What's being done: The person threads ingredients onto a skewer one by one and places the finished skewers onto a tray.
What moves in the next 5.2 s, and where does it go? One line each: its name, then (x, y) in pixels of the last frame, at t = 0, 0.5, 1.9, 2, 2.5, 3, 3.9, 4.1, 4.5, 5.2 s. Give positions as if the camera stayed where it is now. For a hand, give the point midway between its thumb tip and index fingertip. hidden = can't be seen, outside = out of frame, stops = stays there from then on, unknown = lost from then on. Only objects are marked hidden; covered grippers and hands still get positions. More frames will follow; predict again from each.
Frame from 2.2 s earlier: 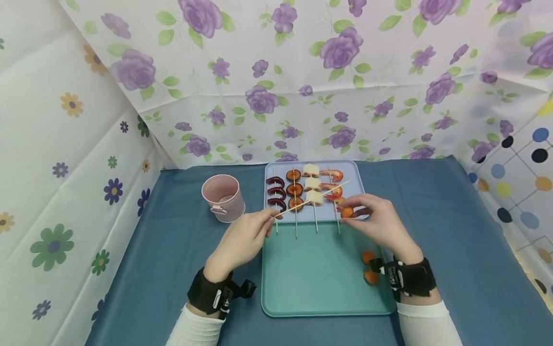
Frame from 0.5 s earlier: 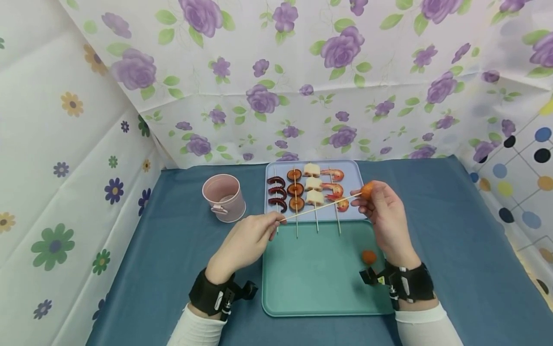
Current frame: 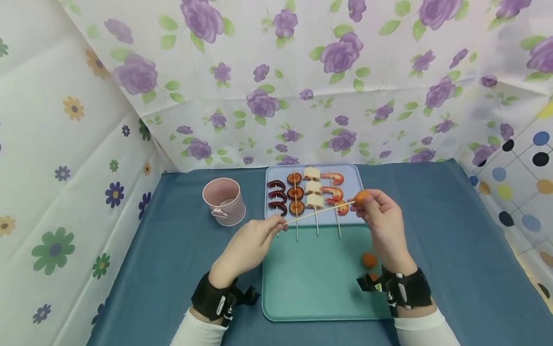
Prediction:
wooden skewer: (323, 211) (325, 210) (341, 204) (338, 205) (330, 203) (320, 194) (317, 192) stops
orange meatball: (362, 199) (359, 198) (306, 224) (304, 223) (301, 220) (292, 214) (289, 210) stops
orange meatball: (370, 260) (370, 260) (370, 260) (370, 260) (370, 260) (370, 260) (368, 258) (368, 257) (367, 253) (363, 228)
left hand: (282, 226) (285, 228) (294, 235) (295, 235) (291, 231) (283, 225) (280, 222) stops
right hand: (357, 194) (356, 196) (298, 221) (298, 221) (305, 213) (339, 222) (356, 256) (355, 256) (353, 252) (349, 228)

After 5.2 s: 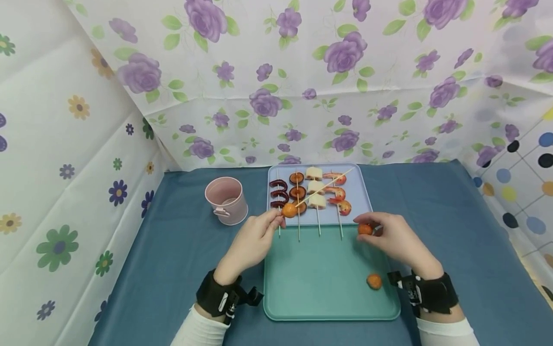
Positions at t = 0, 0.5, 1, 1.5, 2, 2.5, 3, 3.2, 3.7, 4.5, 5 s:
wooden skewer: (317, 192) (317, 192) (321, 197) (322, 199) (328, 208) (334, 214) (336, 216) (339, 217) (343, 216) (355, 219) (362, 226)
orange meatball: (289, 210) (290, 210) (291, 213) (291, 215) (296, 221) (298, 225) (301, 226) (303, 227) (309, 228) (320, 234) (322, 239)
orange meatball: (365, 229) (363, 217) (366, 211) (378, 203) (384, 199) (381, 201) (377, 204) (375, 206) (376, 204) (336, 226) (343, 231)
left hand: (281, 221) (281, 222) (281, 225) (281, 226) (285, 230) (287, 233) (289, 234) (292, 235) (299, 238) (308, 243) (305, 247)
right hand: (351, 228) (351, 218) (356, 209) (368, 201) (374, 194) (372, 196) (370, 200) (369, 201) (368, 200) (330, 222) (341, 222)

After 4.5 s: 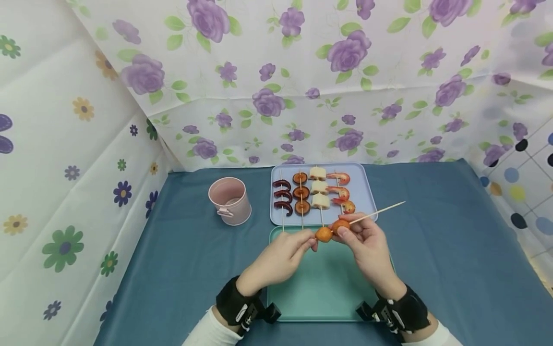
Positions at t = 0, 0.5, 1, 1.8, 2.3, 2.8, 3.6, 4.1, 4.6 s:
wooden skewer: (359, 219) (367, 227) (354, 221) (366, 227) (372, 227) (365, 220) (338, 198) (337, 198) (332, 194)
orange meatball: (324, 235) (326, 240) (317, 234) (331, 242) (335, 244) (328, 237) (305, 220) (304, 219) (300, 215)
orange meatball: (340, 227) (347, 232) (369, 217) (383, 218) (369, 227) (361, 220) (336, 199) (335, 199) (330, 195)
orange meatball: (379, 282) (379, 282) (379, 282) (379, 282) (379, 282) (379, 282) (379, 282) (379, 286) (376, 261)
left hand: (312, 244) (309, 248) (305, 243) (320, 253) (321, 254) (316, 247) (297, 231) (294, 230) (291, 227)
right hand: (334, 222) (345, 222) (361, 210) (370, 212) (356, 222) (351, 210) (370, 289) (370, 290) (363, 263)

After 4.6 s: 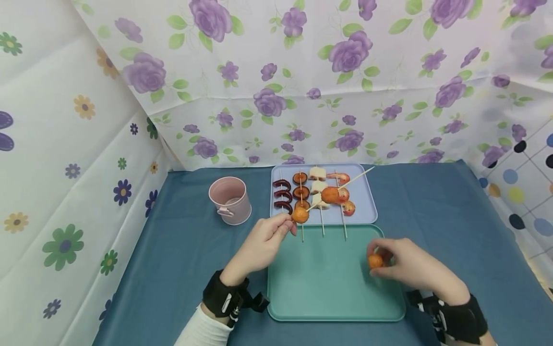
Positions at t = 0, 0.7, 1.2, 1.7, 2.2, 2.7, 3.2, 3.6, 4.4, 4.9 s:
wooden skewer: (333, 194) (329, 191) (338, 202) (354, 215) (353, 209) (352, 211) (351, 212) (353, 215) (338, 194) (360, 194)
orange meatball: (301, 215) (296, 213) (303, 220) (315, 230) (313, 228) (313, 228) (313, 229) (315, 229) (315, 219) (355, 208)
orange meatball: (331, 195) (326, 193) (335, 203) (350, 217) (347, 212) (346, 213) (348, 214) (350, 215) (338, 193) (361, 190)
orange meatball: (376, 261) (386, 198) (407, 188) (409, 198) (406, 190) (396, 194) (386, 200) (378, 203) (356, 172) (366, 178)
left hand: (292, 227) (288, 225) (293, 231) (303, 239) (302, 237) (302, 237) (302, 238) (304, 238) (311, 230) (352, 218)
right hand: (362, 263) (372, 195) (398, 184) (402, 187) (402, 182) (392, 188) (376, 199) (370, 200) (385, 190) (385, 191)

